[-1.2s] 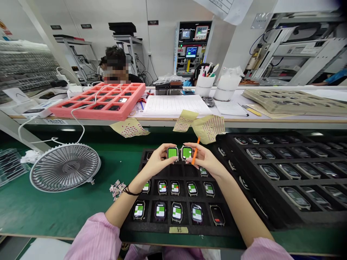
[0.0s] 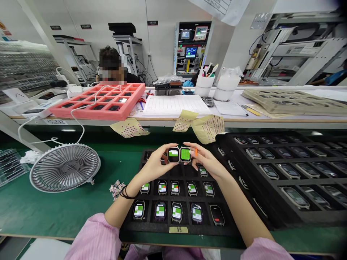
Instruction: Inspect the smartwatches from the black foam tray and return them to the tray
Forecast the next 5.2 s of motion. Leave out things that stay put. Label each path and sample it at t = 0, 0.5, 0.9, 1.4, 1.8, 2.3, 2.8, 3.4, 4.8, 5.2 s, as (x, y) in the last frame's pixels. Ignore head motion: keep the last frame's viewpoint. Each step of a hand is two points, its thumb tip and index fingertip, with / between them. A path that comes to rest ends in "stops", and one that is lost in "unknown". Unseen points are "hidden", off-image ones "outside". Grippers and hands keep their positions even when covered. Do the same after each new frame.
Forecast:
orange stick tool: (196, 152) (189, 158) (193, 163) (193, 162) (196, 158) (233, 171) (231, 170) (225, 170) (212, 170) (214, 168)
silver smartwatch: (173, 155) (177, 164) (179, 165) (181, 167) (179, 164) (176, 162) (177, 163) (177, 163) (165, 165) (163, 171)
silver smartwatch: (185, 155) (182, 162) (185, 164) (187, 164) (186, 164) (185, 162) (185, 162) (185, 162) (176, 170) (176, 170)
left hand: (177, 162)/(177, 145) (177, 167)/(182, 157) (179, 169)/(186, 156) (180, 170)/(188, 156) (181, 169)/(186, 155) (181, 170)/(182, 153) (181, 170)/(183, 153) (180, 170)/(182, 152) (171, 173)/(169, 163) (150, 176)/(142, 181)
right hand: (189, 151)/(182, 143) (182, 166)/(177, 151) (185, 167)/(177, 157) (183, 171)/(178, 157) (188, 158)/(182, 147) (227, 165)/(202, 170) (223, 163)/(203, 167) (217, 165)/(197, 167) (209, 168)/(203, 168) (209, 164)/(203, 161)

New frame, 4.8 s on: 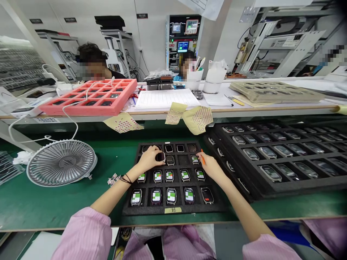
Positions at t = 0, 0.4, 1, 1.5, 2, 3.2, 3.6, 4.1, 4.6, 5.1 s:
orange stick tool: (203, 158) (205, 156) (204, 158) (207, 155) (195, 134) (192, 137) stops
silver smartwatch: (142, 177) (142, 177) (143, 175) (143, 171) (165, 138) (164, 138) (165, 138) (164, 137) (163, 137) (163, 139)
silver smartwatch: (195, 160) (195, 160) (193, 159) (194, 155) (181, 136) (177, 135) (177, 136) (176, 135) (175, 135) (178, 137)
left hand: (165, 164)/(163, 155) (145, 167)/(139, 172) (148, 176)/(142, 173) (147, 178)/(148, 168) (168, 140)/(168, 134) (169, 139)/(168, 138) (166, 137)/(168, 137) (169, 142)/(167, 134) (167, 138)/(167, 135) (166, 135)/(167, 138)
right hand: (200, 156)/(195, 157) (200, 153)/(195, 152) (194, 154)/(194, 157) (199, 152)/(196, 150) (185, 134)/(184, 132) (181, 140)/(180, 136) (182, 137)/(180, 136) (181, 140)/(180, 135) (180, 143)/(179, 135) (182, 137)/(180, 137)

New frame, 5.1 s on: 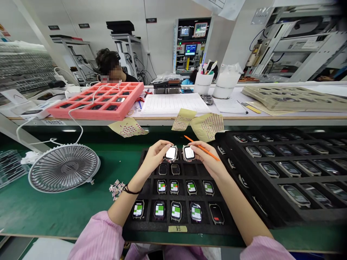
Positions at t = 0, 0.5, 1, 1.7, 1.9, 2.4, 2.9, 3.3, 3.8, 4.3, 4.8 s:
left hand: (173, 144)/(173, 147) (177, 153)/(174, 143) (174, 146)/(173, 148) (177, 154)/(172, 146) (176, 149)/(170, 148) (173, 146)/(176, 144) (178, 155)/(177, 140) (173, 145)/(174, 147) (176, 152)/(174, 145) (178, 157)/(174, 140) (176, 157)/(174, 140)
right hand: (190, 147)/(188, 146) (189, 154)/(188, 143) (189, 151)/(188, 144) (189, 152)/(186, 144) (188, 156)/(186, 144) (191, 147)/(189, 145) (188, 156)/(188, 143) (189, 149)/(188, 145) (186, 155)/(188, 146) (191, 151)/(188, 140) (188, 151)/(187, 142)

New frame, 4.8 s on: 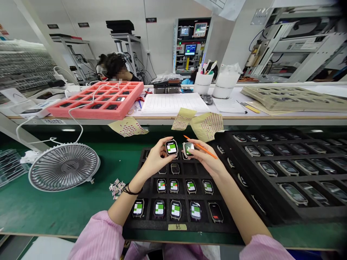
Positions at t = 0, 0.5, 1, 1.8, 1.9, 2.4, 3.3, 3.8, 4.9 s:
orange stick tool: (201, 147) (192, 155) (198, 158) (196, 159) (205, 153) (227, 166) (223, 170) (225, 172) (202, 154)
silver smartwatch: (171, 148) (176, 157) (178, 159) (180, 162) (176, 158) (176, 157) (178, 159) (178, 159) (182, 155)
silver smartwatch: (189, 149) (181, 155) (185, 159) (186, 159) (183, 157) (183, 156) (184, 157) (185, 158) (185, 153)
left hand: (176, 156)/(173, 139) (174, 160)/(181, 149) (183, 163)/(186, 151) (185, 166)/(187, 153) (185, 166)/(184, 149) (184, 164)/(182, 147) (182, 162)/(184, 148) (180, 163)/(183, 149) (185, 165)/(182, 147)
right hand: (188, 150)/(187, 141) (181, 155)/(178, 148) (185, 161)/(177, 151) (183, 162)/(177, 149) (196, 149)/(189, 141) (225, 161)/(204, 162) (215, 163)/(196, 167) (213, 162)/(196, 167) (187, 153)/(200, 159)

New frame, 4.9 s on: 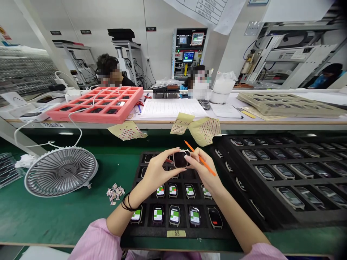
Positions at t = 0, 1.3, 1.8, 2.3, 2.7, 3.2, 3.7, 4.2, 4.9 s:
orange stick tool: (200, 158) (202, 176) (182, 182) (179, 187) (180, 180) (184, 175) (186, 155) (197, 149) (196, 151)
silver smartwatch: (181, 159) (187, 174) stops
silver smartwatch: (184, 157) hidden (202, 174) stops
silver smartwatch: (160, 191) (160, 191) (160, 191) (160, 193) (160, 193) (161, 192) (161, 193) (166, 169) (172, 163)
silver smartwatch: (173, 191) (173, 191) (173, 191) (172, 192) (174, 189) (177, 181) (180, 157) (189, 152) (185, 155)
left hand: (184, 169)/(181, 150) (176, 171)/(169, 174) (163, 185)/(160, 187) (161, 185)/(160, 189) (161, 188)/(165, 187) (163, 184)/(164, 183) (162, 199)/(165, 184) (169, 165)/(170, 161) (174, 162)/(176, 154)
right hand: (186, 157)/(199, 163) (191, 175)/(199, 180) (173, 185)/(176, 186) (172, 186)/(173, 186) (173, 181)/(176, 181) (175, 191)/(175, 173) (177, 165)/(177, 151) (188, 151)/(186, 145) (188, 149)/(184, 149)

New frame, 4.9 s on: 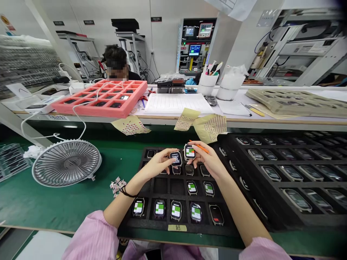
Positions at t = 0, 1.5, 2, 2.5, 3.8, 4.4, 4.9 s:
silver smartwatch: (176, 159) (174, 159) (172, 155) (169, 150) (170, 151) (168, 156) (171, 154)
left hand: (178, 159)/(180, 151) (176, 156)/(178, 151) (176, 166)/(178, 146) (175, 156)/(173, 141) (176, 157)/(174, 142) (173, 148)/(175, 151) (174, 151)/(175, 147)
right hand: (193, 146)/(188, 145) (189, 153)/(185, 148) (191, 150)/(186, 148) (187, 155)/(185, 148) (185, 159)/(185, 147) (187, 151)/(187, 152) (188, 150)/(188, 150)

